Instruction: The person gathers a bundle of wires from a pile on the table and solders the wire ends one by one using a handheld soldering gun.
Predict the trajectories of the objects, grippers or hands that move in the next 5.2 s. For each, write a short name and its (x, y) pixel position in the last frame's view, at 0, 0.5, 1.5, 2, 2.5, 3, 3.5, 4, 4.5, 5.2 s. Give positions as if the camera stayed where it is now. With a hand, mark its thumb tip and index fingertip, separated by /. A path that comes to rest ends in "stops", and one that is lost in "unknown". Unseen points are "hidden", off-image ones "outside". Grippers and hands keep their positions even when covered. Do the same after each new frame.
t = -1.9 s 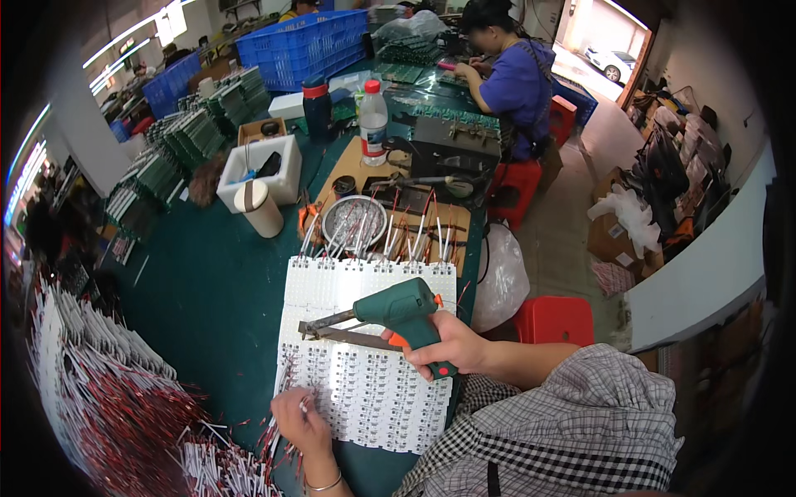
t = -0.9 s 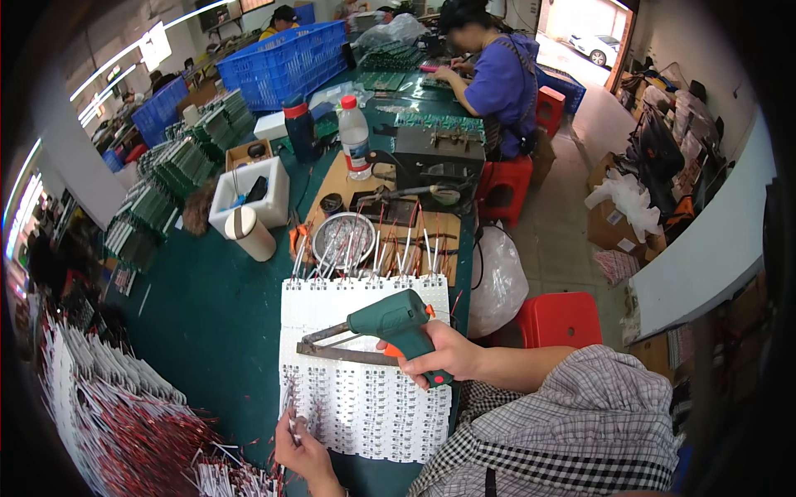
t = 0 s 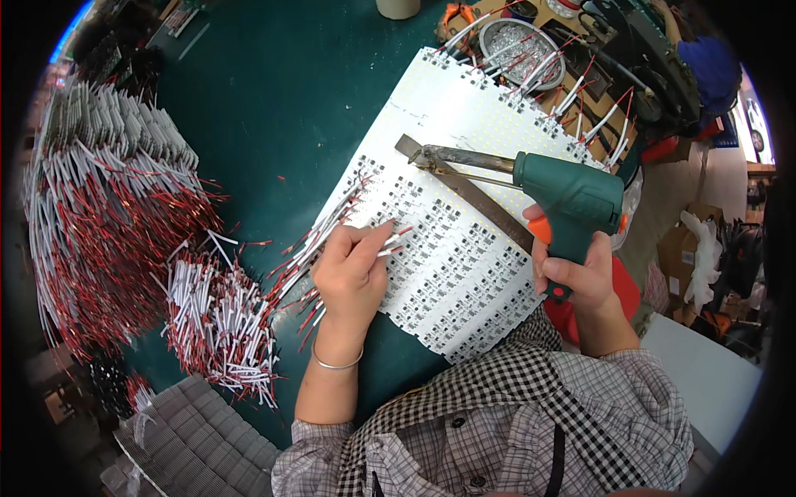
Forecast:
green soldering gun: (562, 196) (541, 206) (538, 199) (538, 222) (530, 231) (522, 242) (545, 170) (542, 168) (527, 169) (563, 176)
small bunch of red and white wires: (391, 242) (394, 234) (394, 232) (378, 227) (387, 231) (390, 239) (373, 238) hidden hidden hidden
left hand: (370, 248)/(387, 224) (369, 249)/(384, 218) (369, 242)/(384, 215) (373, 232)/(381, 214) (370, 235)/(388, 216) (366, 244)/(385, 222) (353, 246)/(374, 224) (374, 227)/(372, 216) (361, 221)/(358, 218) (128, 166)/(122, 138)
right hand: (545, 265)/(535, 206) (528, 276)/(519, 226) (529, 262)/(519, 214) (525, 286)/(517, 240) (518, 291)/(518, 257) (512, 301)/(512, 266) (530, 235)/(510, 198) (515, 225)/(502, 184) (503, 227)/(493, 193) (536, 231)/(529, 182)

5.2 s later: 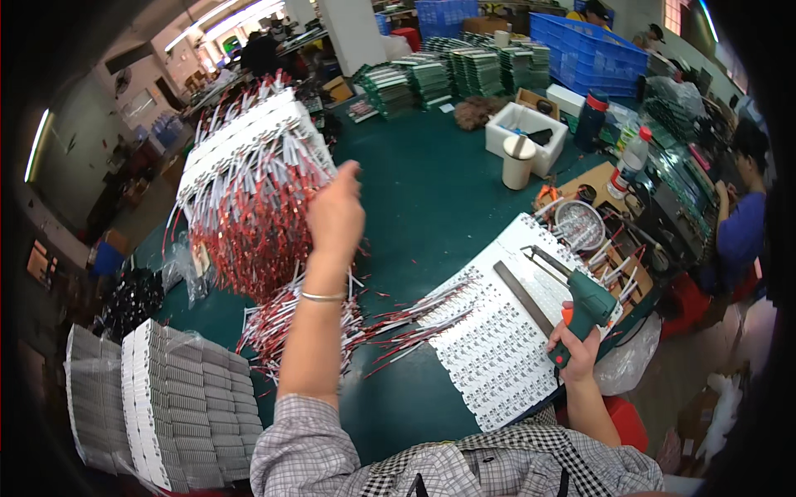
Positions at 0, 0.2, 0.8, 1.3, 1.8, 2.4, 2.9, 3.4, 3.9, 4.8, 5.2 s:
green soldering gun: (587, 298) (591, 300) (599, 298) (572, 297) (571, 291) (581, 295) (562, 305) (539, 273) (551, 286) (532, 294) (533, 294)
small bunch of red and white wires: hidden hidden (464, 312) (430, 305) (432, 306) (433, 310) (459, 330) (492, 326) (504, 328) (499, 337) (502, 335)
left hand: (350, 187)/(353, 169) (393, 209)/(399, 193) (457, 312)/(460, 304) (432, 306)/(437, 299) (441, 304)/(440, 300) (444, 308)/(446, 301) (470, 329)/(470, 329) (498, 329)/(500, 322) (496, 328)/(500, 322) (474, 347)/(498, 334) (479, 346)/(499, 334)
right hand: (565, 329)/(567, 304) (569, 330)/(570, 306) (574, 328)/(576, 302) (551, 327)/(556, 302) (546, 323)/(550, 303) (558, 323)/(559, 307) (538, 342)/(542, 328) (531, 315)/(538, 298) (528, 324)/(531, 316) (510, 334)/(515, 318) (511, 331)/(516, 318)

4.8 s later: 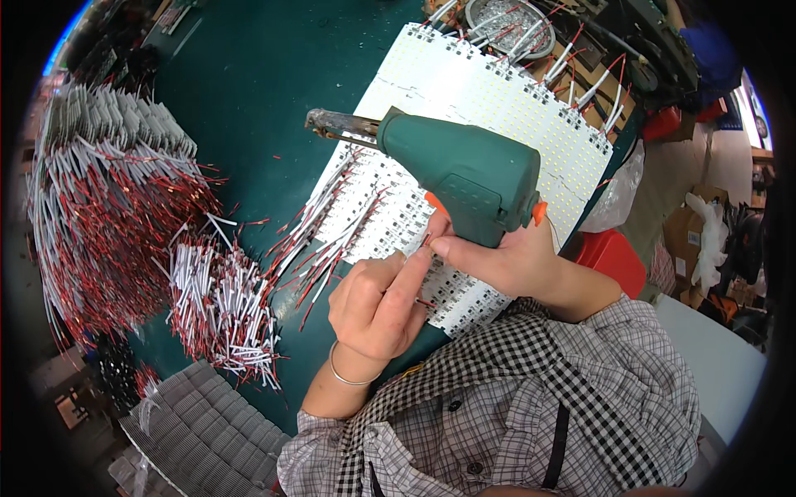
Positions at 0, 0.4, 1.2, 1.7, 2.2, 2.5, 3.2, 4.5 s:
green soldering gun: (458, 164) (460, 162) (466, 153) (480, 147) (490, 151) (545, 160) (520, 194) (547, 199)
small bunch of red and white wires: (423, 255) (428, 247) (431, 235) (435, 239) (417, 218) (380, 182) (383, 183) (388, 183)
left hand: (394, 270)/(419, 253) (400, 265)/(422, 250) (408, 258)/(428, 241) (424, 255)/(443, 242) (398, 231)/(411, 216) (372, 197)/(377, 180) (376, 196)/(380, 181) (373, 201)/(383, 183)
right hand: (440, 248)/(440, 218) (441, 241)/(443, 213) (439, 224)/(443, 204) (454, 228)/(441, 165) (460, 219)/(462, 191) (519, 233)/(517, 178) (510, 254)/(511, 210) (526, 260)/(526, 226)

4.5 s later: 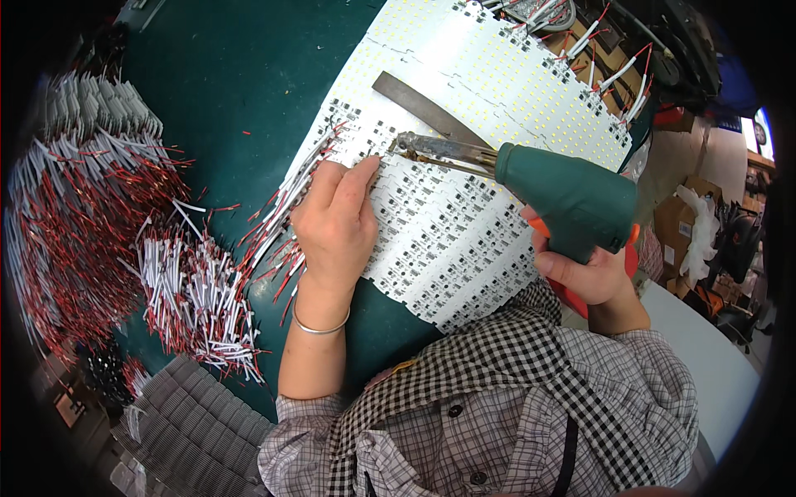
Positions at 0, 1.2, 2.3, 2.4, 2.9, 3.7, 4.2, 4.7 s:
green soldering gun: (562, 193) (596, 165) (586, 162) (585, 162) (572, 163) (545, 169) (557, 163) (574, 172)
small bunch of red and white wires: (377, 162) (380, 162) (310, 169) (321, 174) (380, 151) (377, 148) (376, 149) (384, 151)
left hand: (358, 182)/(371, 162) (364, 183)/(371, 161) (307, 208)/(307, 172) (316, 191)/(318, 166) (367, 164)/(372, 152) (370, 159)/(370, 146) (367, 162)/(370, 150) (372, 161)/(376, 149)
right hand: (534, 259)/(537, 220) (564, 242)/(565, 166) (554, 242)/(548, 176) (555, 237)/(551, 170) (542, 242)/(543, 181) (524, 242)/(528, 202) (528, 246)/(528, 202) (547, 245)/(545, 195)

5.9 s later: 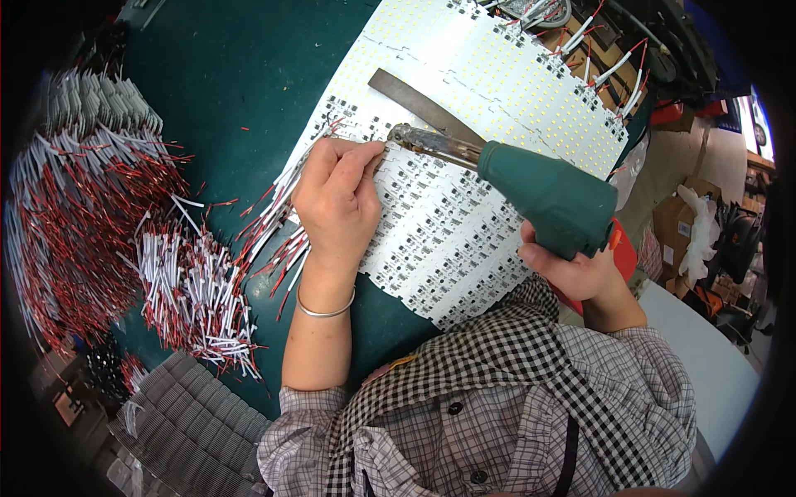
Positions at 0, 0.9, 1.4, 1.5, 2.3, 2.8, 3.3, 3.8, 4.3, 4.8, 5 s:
green soldering gun: (545, 193) (610, 153) (604, 159) (609, 159) (588, 140) (599, 149) (579, 159) (464, 166) (475, 152) (474, 155) (468, 158)
thick bundle of red and white wires: hidden hidden (161, 243) (160, 239) (120, 306) (208, 294) (212, 288) (276, 275) (303, 277) (316, 236) (265, 241)
left hand: (368, 158)/(376, 147) (269, 268)/(263, 260) (176, 250)/(150, 250) (174, 252)/(151, 250) (121, 301)/(108, 309) (208, 282)/(219, 279) (105, 274)/(118, 285) (141, 266)/(165, 251) (139, 238)/(167, 255) (274, 188)/(285, 156) (195, 208)/(224, 158)
right hand: (524, 256)/(525, 212) (573, 224)/(574, 154) (562, 233)/(562, 168) (567, 232)/(569, 168) (561, 213)/(555, 151) (562, 225)/(556, 156) (507, 254)/(514, 160) (412, 278)/(422, 219) (439, 249)/(451, 204) (432, 238)/(447, 210) (437, 238)/(454, 207)

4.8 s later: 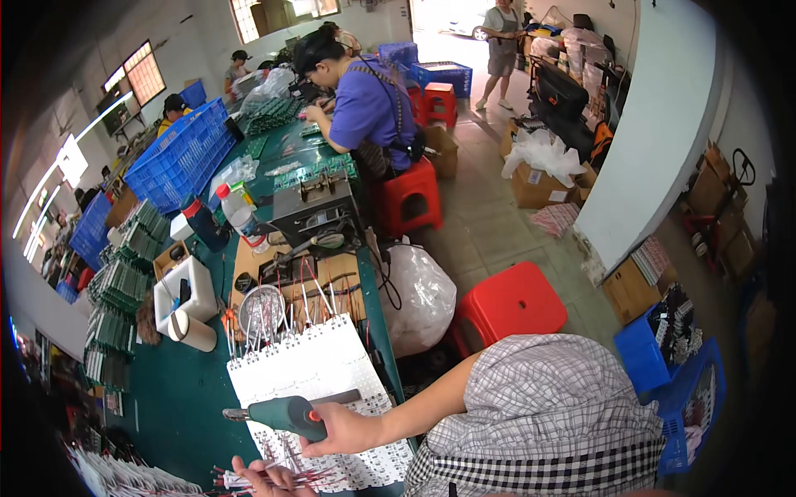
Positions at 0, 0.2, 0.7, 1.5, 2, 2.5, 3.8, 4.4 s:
green soldering gun: (286, 414) (285, 417) (299, 395) (298, 404) (303, 391) (310, 379) (366, 417) (364, 432)
thick bundle of red and white wires: (276, 480) (265, 494) (268, 477) (264, 481) (273, 467) (285, 474) outside outside
left hand: (244, 469)/(242, 460) (226, 489)/(227, 472) (234, 482)/(235, 476) (230, 491)/(230, 485) (245, 473)/(248, 465) (292, 466)/(275, 453) outside outside/(331, 493)
right hand: (305, 450)/(305, 437) (304, 449)/(305, 434) (317, 446)/(294, 415) (316, 466)/(288, 429) (306, 454)/(281, 415) (318, 435)/(293, 404) (399, 442)/(376, 429) (397, 455)/(374, 445)

